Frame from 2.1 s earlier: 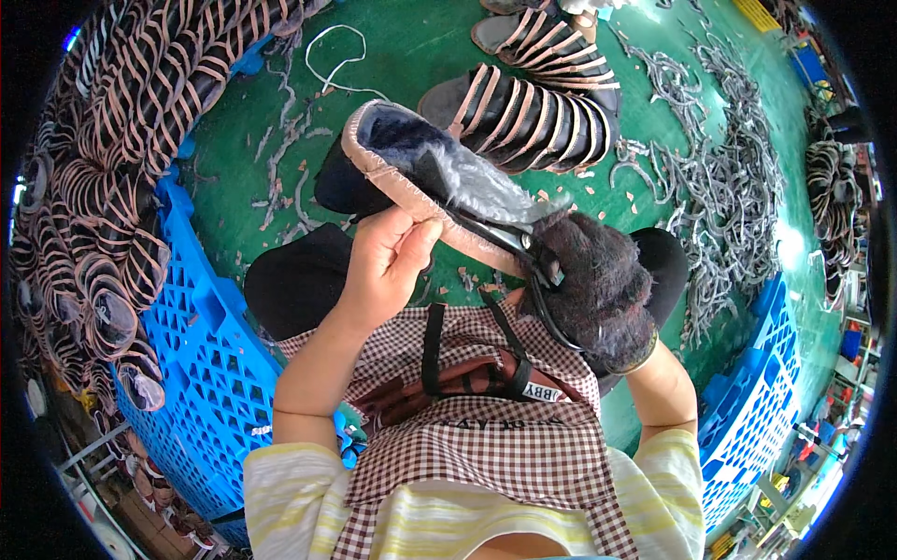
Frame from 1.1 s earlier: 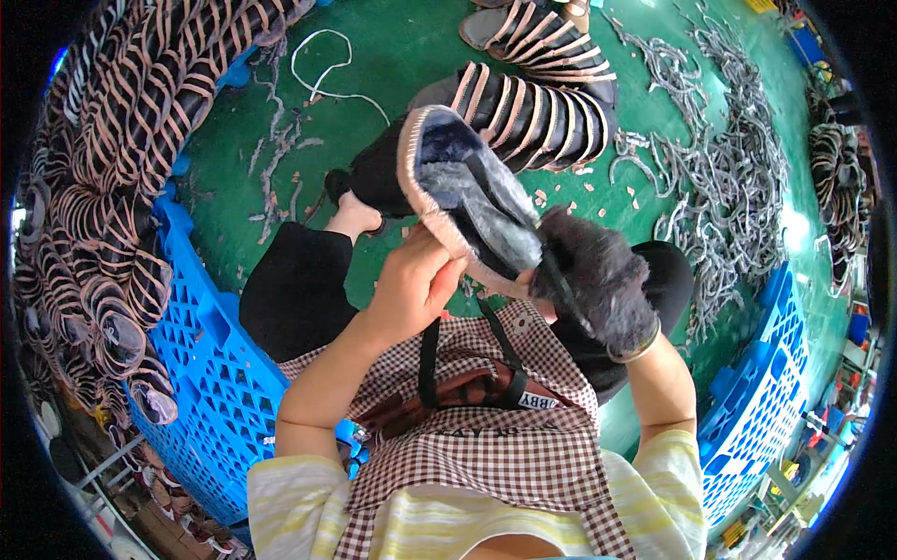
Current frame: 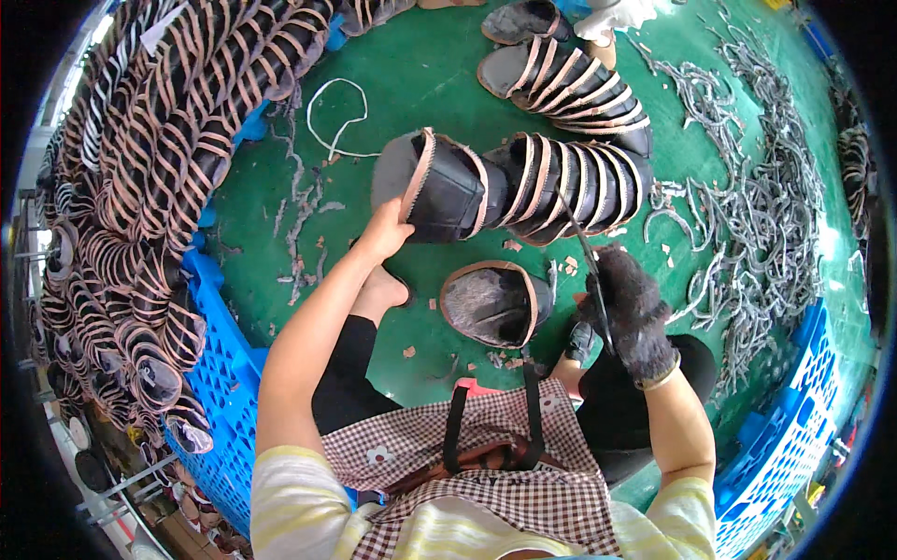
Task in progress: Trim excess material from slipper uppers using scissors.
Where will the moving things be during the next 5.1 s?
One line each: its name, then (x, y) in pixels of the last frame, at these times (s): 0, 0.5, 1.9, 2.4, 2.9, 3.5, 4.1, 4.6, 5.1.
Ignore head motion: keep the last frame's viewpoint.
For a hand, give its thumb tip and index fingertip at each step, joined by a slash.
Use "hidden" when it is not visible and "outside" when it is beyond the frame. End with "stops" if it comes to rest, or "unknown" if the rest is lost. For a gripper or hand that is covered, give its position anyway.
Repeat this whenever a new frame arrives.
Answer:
large black-handled scissors: (590, 260) (650, 346) (721, 344) (694, 329) (608, 364) (575, 388) (570, 434) (563, 434) (557, 418)
black fur-lined slipper upper: (418, 185) (541, 377) (565, 346) (521, 345) (437, 383) (396, 439) (439, 469) (455, 443) (468, 396)
black fur-lined slipper upper: (476, 192) (406, 320) stops
left hand: (411, 224)/(419, 199) (575, 366)/(580, 339) (542, 406)/(565, 378) (491, 401)/(503, 389) (434, 377)/(448, 366) (387, 419)/(384, 408) (369, 421)/(390, 401) (451, 422)/(474, 423) (505, 420)/(513, 420)
right hand: (586, 295)/(595, 253) (632, 360)/(657, 322) (662, 368)/(684, 317) (647, 359)/(653, 312) (578, 385)/(614, 347) (566, 416)/(594, 381) (573, 456)/(587, 421) (559, 458)/(584, 416) (546, 458)/(572, 408)

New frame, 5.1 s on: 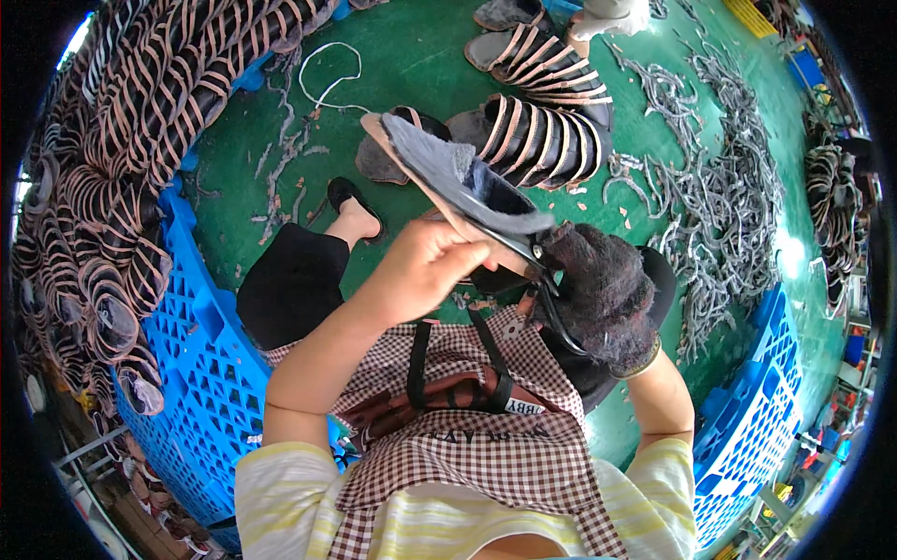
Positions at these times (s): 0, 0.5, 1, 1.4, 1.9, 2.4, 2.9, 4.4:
large black-handled scissors: (534, 255) (524, 260) (537, 258) (527, 255) (521, 250) (576, 217) (612, 191) (512, 247)
black fur-lined slipper upper: (455, 196) (468, 211) (481, 194) (466, 198) (449, 188) (477, 199) (499, 188) (425, 197)
left hand: (485, 252)/(490, 263) (413, 161)/(439, 165) (438, 199)/(471, 193) (481, 244)/(492, 249) (479, 262)/(494, 244) (510, 290)/(521, 268) (412, 171)/(433, 173) (444, 263)/(449, 249)
right hand: (526, 305)/(547, 245) (521, 301)/(539, 258) (531, 296)/(553, 251) (523, 302)/(540, 241) (520, 305)/(537, 238) (543, 250)/(547, 223) (579, 217)/(590, 202) (503, 298)/(528, 230)

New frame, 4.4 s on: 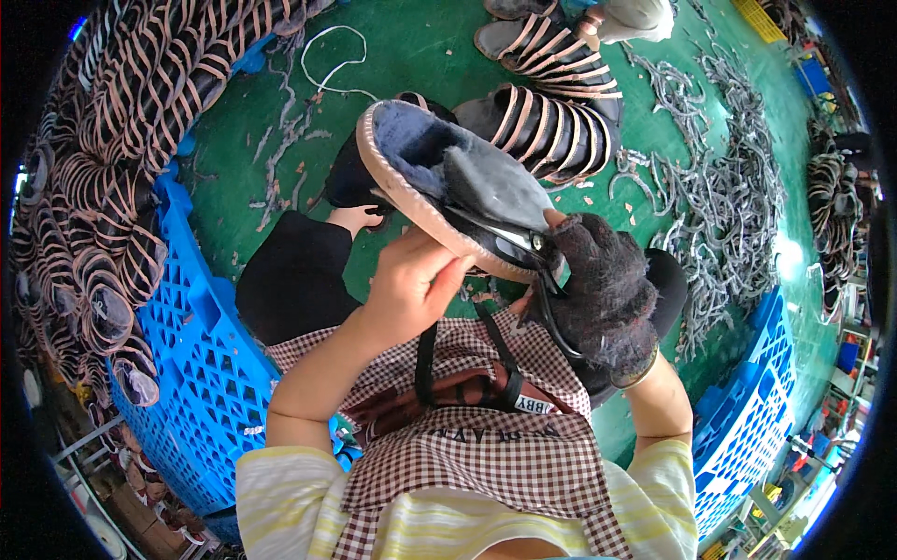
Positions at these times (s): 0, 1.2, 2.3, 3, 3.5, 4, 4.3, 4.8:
large black-handled scissors: (535, 245) (540, 241) (522, 237) (530, 188) (593, 141) (573, 154) (522, 217) (520, 228)
black fur-lined slipper upper: (446, 189) (413, 178) (475, 244) (405, 306) (439, 267) (503, 200) (425, 220) (449, 243)
black fur-lined slipper upper: (418, 108) (418, 108) (418, 108) (418, 108) (418, 108) (418, 108) (418, 108) (427, 91)
left hand: (464, 260)/(470, 245) (457, 272)/(468, 248) (470, 320)/(479, 309) (354, 237)/(355, 251) (364, 184)/(391, 188) (477, 139)/(485, 157) (467, 231)/(456, 230) (429, 153)/(413, 146)
right hand: (524, 298)/(553, 229) (534, 301)/(557, 227) (565, 228)/(549, 205) (579, 176)/(534, 138) (599, 164)/(580, 152) (548, 175)/(549, 156) (517, 223)/(523, 219) (514, 243)/(520, 228)

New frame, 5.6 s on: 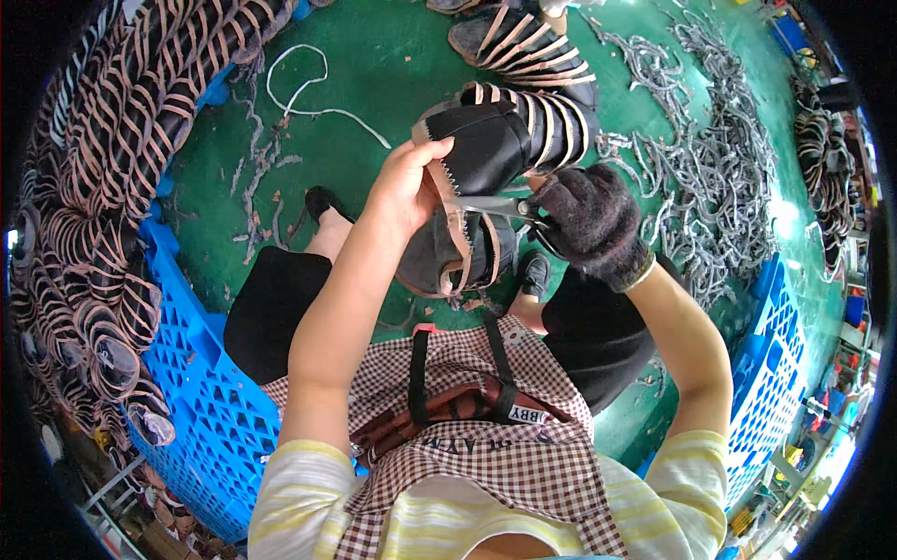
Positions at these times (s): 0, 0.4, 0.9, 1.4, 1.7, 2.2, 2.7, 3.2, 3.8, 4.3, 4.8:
large black-handled scissors: (523, 207) (694, 213) (666, 238) (692, 251) (707, 211) (633, 214) (571, 265) (551, 297) (535, 292) (517, 293) (502, 305)
black fur-lined slipper upper: (474, 151) (683, 338) (650, 348) (649, 346) (649, 290) (524, 256) (438, 323) (452, 358) (443, 463) (438, 384) (433, 314)
left hand: (450, 141)/(460, 135) (602, 279)/(616, 244) (578, 262)/(578, 254) (513, 235)/(515, 237) (498, 238)/(503, 202) (445, 258)/(450, 230) (399, 300)/(391, 269) (380, 297)/(395, 265) (463, 300)/(478, 298) (478, 316)/(479, 306) (357, 221)/(390, 198)
right hand: (545, 218)/(536, 184) (654, 246)/(683, 215) (643, 271)/(659, 236) (641, 278)/(658, 242) (652, 230)/(668, 193) (588, 257)/(621, 206) (562, 300)/(592, 251) (556, 332)/(565, 272) (536, 335)/(552, 270) (524, 348)/(533, 278) (495, 348)/(516, 291)

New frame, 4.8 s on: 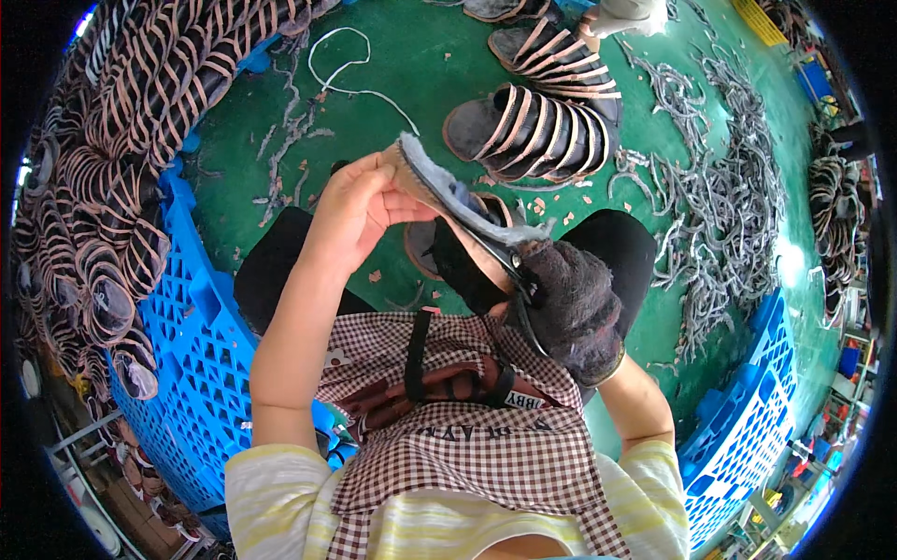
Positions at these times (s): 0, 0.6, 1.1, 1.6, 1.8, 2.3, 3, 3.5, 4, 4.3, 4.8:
large black-handled scissors: (513, 263) (522, 268) (521, 270) (580, 219) (604, 202) (548, 260) (526, 254) (526, 252) (510, 247) (506, 251) (526, 244)
black fur-lined slipper upper: (460, 217) (470, 218) (483, 192) (482, 193) (491, 198) (426, 190) (379, 170) (316, 143) (326, 149) (333, 158) (344, 175)
left hand: (391, 164)/(423, 152) (417, 174)/(450, 191) (456, 230)/(470, 234) (493, 297)/(498, 286) (415, 211)/(438, 210) (390, 188)/(413, 171) (416, 224)/(428, 215) (444, 260)/(449, 250) (468, 285)/(475, 269) (469, 294)/(481, 275) (471, 299)/(480, 283)
right hand: (501, 307)/(529, 251) (517, 306)/(536, 258) (510, 322)/(536, 247) (546, 244)/(550, 220) (563, 242)/(568, 209) (546, 288)/(570, 238) (541, 294)/(541, 242) (517, 309)/(539, 245) (500, 305)/(523, 222) (503, 312)/(519, 231) (532, 308)/(543, 240)

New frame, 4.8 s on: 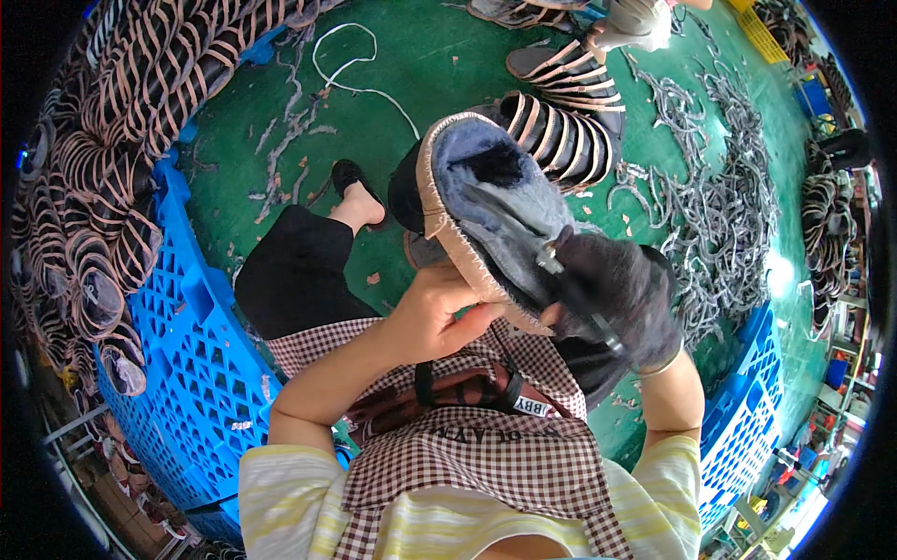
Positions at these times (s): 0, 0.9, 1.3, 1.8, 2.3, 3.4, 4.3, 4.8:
large black-handled scissors: (549, 260) (603, 177) (592, 195) (604, 175) (590, 153) (698, 276) (722, 238) (698, 212)
black fur-lined slipper upper: (488, 217) (539, 197) (558, 109) (426, 221) (457, 247) stops
black fur-lined slipper upper: (505, 113) (505, 113) (505, 113) (505, 113) (504, 94) (685, 284) (800, 299) (693, 173)
left hand: (493, 312)/(502, 297) (442, 286)/(455, 275) (431, 117)/(459, 127) (464, 251)/(449, 251) (488, 146)/(488, 136) (609, 224)/(607, 218) (521, 206)/(522, 173) (517, 208)/(531, 190)
right hand: (554, 322)/(565, 257) (589, 207)/(596, 172) (567, 201)/(586, 169) (589, 196)/(595, 170) (578, 188)/(589, 159) (663, 281)/(685, 256) (684, 246)/(691, 216) (660, 224)/(660, 192)

